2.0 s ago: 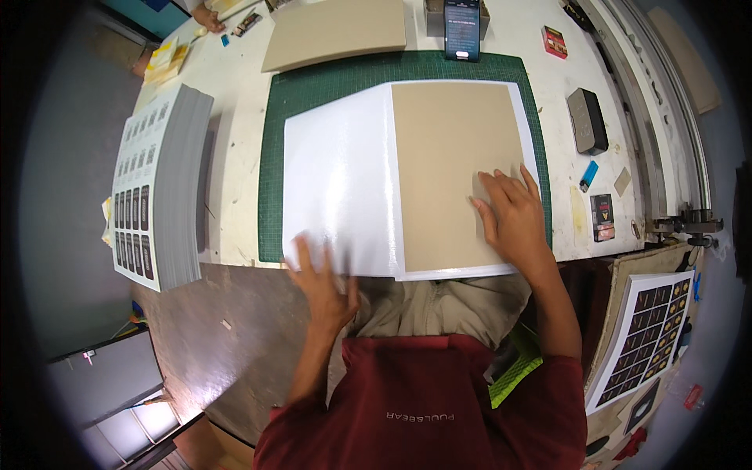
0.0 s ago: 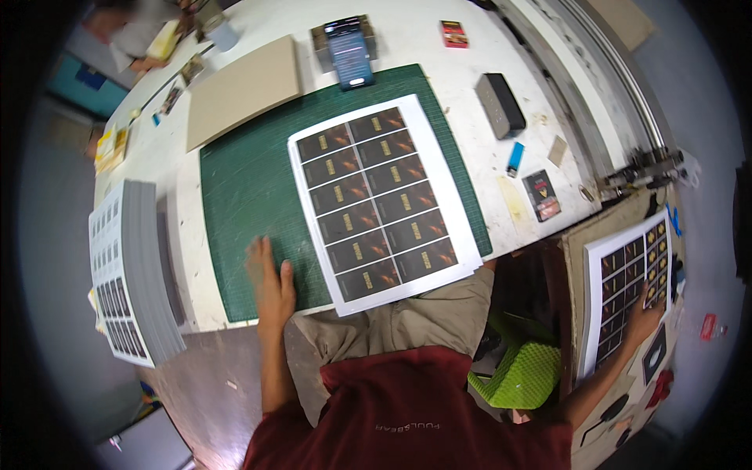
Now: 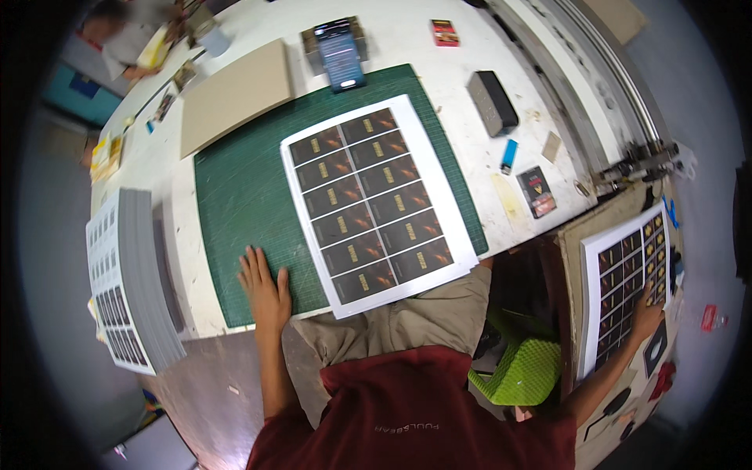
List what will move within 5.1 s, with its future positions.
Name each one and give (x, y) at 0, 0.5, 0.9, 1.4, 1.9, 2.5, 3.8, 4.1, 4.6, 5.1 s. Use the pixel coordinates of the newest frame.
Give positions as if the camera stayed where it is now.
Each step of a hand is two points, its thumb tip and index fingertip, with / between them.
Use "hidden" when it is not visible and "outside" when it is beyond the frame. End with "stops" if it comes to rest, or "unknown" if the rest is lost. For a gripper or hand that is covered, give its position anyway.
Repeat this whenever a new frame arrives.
printed glossy sheet: (627, 288) (624, 286) (620, 293) (621, 303) (695, 276) (687, 98) (345, 8) (270, 134) (323, 221) (321, 224)
left hand: (287, 274)/(262, 249) (320, 236)/(305, 208) (411, 200)/(418, 162) (444, 192)/(456, 160) (515, 166)/(526, 155) (597, 98)/(591, 94) (88, 197)/(108, 124) (161, 246)/(123, 186) (238, 266)/(206, 242) (240, 258)/(210, 233)
right hand: (644, 285)/(652, 303) (644, 311)/(647, 332) (648, 331)/(648, 336) (647, 337)/(647, 339) (707, 341)/(708, 335) (718, 135)/(718, 136) (632, 67)/(637, 28) outside (340, 131)/(326, 109) (270, 113)/(261, 99)

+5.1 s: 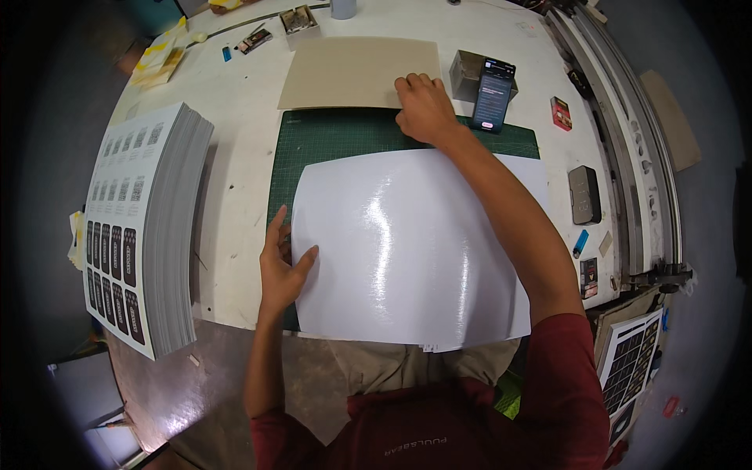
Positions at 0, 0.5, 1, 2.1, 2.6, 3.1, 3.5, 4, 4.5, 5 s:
printed glossy sheet: (417, 247) (429, 252) (422, 251) (412, 254) (416, 250) (416, 250) (416, 250) (416, 250) (416, 250) (401, 252)
tan cardboard sheet: (361, 73) (468, 116) (503, 227) (492, 242) stops
left hand: (313, 250)/(284, 208) (312, 251)/(277, 216) (435, 305)/(427, 270) (444, 317)/(438, 277) (444, 317)/(443, 283) (445, 316)/(443, 282) (444, 317)/(443, 283) (445, 317)/(442, 283) (445, 316)/(443, 281) (333, 329)/(263, 342)
right hand: (406, 112)/(403, 92) (584, 112)/(581, 79) (560, 194)/(566, 171) (542, 196)/(548, 177) (538, 197)/(542, 180) (537, 198)/(541, 181) (536, 200)/(540, 183) (535, 200)/(539, 183) (502, 272)/(508, 253) (490, 282)/(500, 263)

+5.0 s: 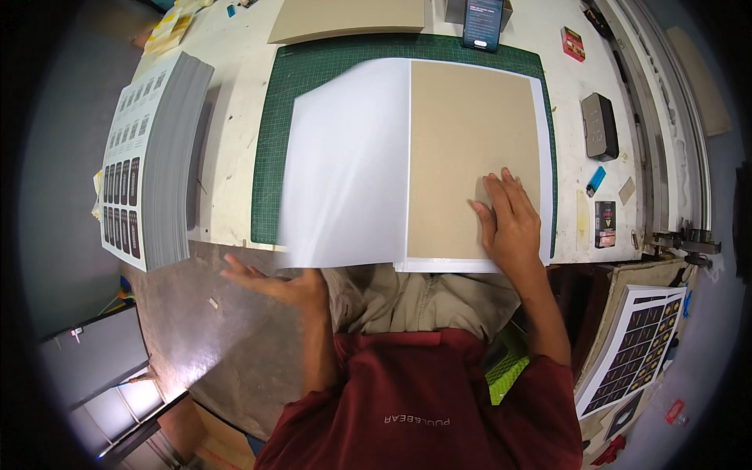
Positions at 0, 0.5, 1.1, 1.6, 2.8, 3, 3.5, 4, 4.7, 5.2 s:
printed glossy sheet: (382, 167) (472, 166) (469, 168) (466, 169) (466, 169) (466, 169) (466, 169) (466, 169) (466, 169) hidden
printed glossy sheet: (635, 347) (635, 347) (635, 347) (635, 347) (669, 377) hidden (712, 155) (681, 131) (518, 1) (403, 168)
left hand: (303, 241)/(236, 252) (467, 201)/(435, 120) (535, 144)/(522, 75) (529, 261)/(539, 193) (499, 89)/(510, 47) (587, 113)/(609, 82) (684, 162)/(670, 149) (657, 109)/(648, 106) (279, 86)/(199, 19) (274, 201)/(254, 165)
right hand: (478, 201)/(488, 180) (630, 224)/(644, 204) (484, 266)/(495, 230) (541, 289)/(554, 266) (655, 429)/(656, 429) unknown

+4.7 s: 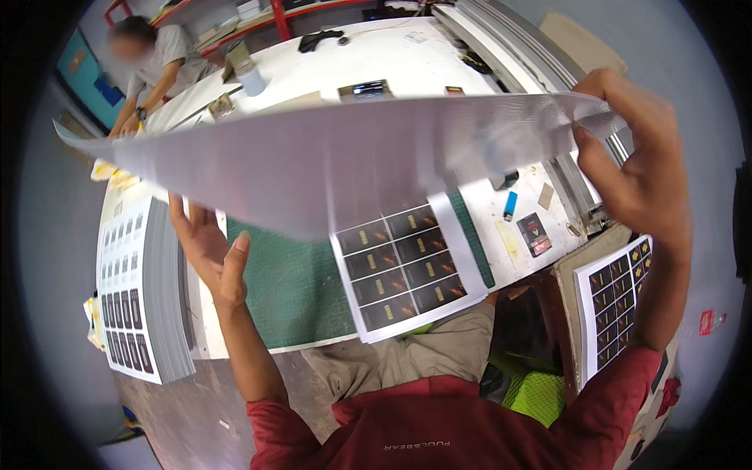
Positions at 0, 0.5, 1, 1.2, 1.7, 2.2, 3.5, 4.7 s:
printed glossy sheet: (341, 153) (344, 262) (339, 269) (337, 265) (335, 267) (326, 267) stops
tan cardboard sheet: (275, 134) (275, 134) (273, 136) (269, 132) (397, 167) (402, 237) (399, 244) (397, 243)
left hand: (241, 234)/(177, 186) (256, 312)/(233, 286) (271, 317)/(249, 297) (265, 312)/(239, 296) (288, 293)/(268, 273) (363, 314)/(350, 283) (370, 318)/(357, 285) (370, 317)/(357, 286)
right hand: (588, 139)/(580, 108) (371, 179)/(359, 160) (304, 157)/(297, 149) (301, 149)/(293, 144) (452, 116)/(455, 86) (448, 192)/(452, 171) (447, 200)/(450, 178) (448, 201)/(450, 182)

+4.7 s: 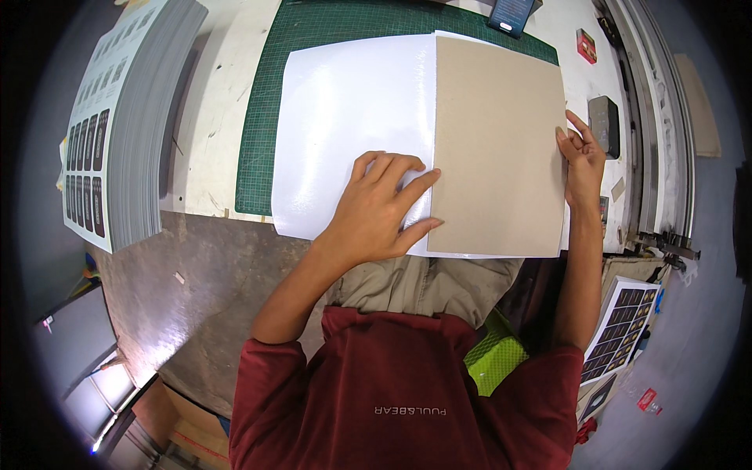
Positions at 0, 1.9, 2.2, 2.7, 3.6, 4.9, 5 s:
printed glossy sheet: (399, 135) (467, 154) (482, 143) (483, 150) stops
printed glossy sheet: (620, 329) (620, 329) (620, 329) (595, 329) (701, 320) (677, 107) (651, 89)
left hand: (433, 222)/(436, 175) (543, 105)/(524, 45) (547, 236)/(561, 182) (487, 300)/(524, 253) (646, 205)/(659, 193) (655, 33)/(648, 42) outside
right hand: (557, 134)/(563, 116) (493, 256)/(504, 224) (494, 256)/(503, 229) (613, 348)/(604, 374) (695, 355)/(694, 352) (689, 208)/(701, 198) (708, 217)/(721, 206)

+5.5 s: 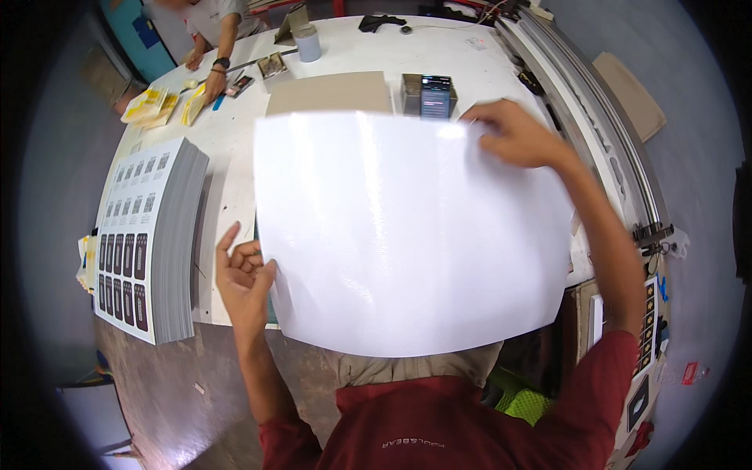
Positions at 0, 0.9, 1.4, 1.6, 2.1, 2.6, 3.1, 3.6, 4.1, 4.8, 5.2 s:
printed glossy sheet: (411, 233) (385, 250) (371, 250) (382, 251) (382, 251) (382, 251) (379, 237) stops
tan cardboard sheet: (329, 94) (320, 96) (462, 189) (465, 217) (526, 154) (470, 217) (459, 227) (453, 233) stops
left hand: (273, 265)/(240, 224) (289, 271)/(275, 253) (281, 262)/(266, 244) (321, 262)/(308, 243) (389, 158)/(421, 161) (442, 203)/(408, 145) (409, 294)/(399, 253) (410, 303)/(403, 261) stops
right hand: (489, 141)/(470, 125) (359, 112)/(355, 109) (533, 146)/(535, 124) (525, 182)/(529, 164) (597, 189)/(597, 175) (533, 220)/(534, 195) (516, 234)/(522, 212) (507, 236)/(512, 215) (506, 237)/(511, 215) (504, 236)/(508, 216) (494, 252)/(499, 234)

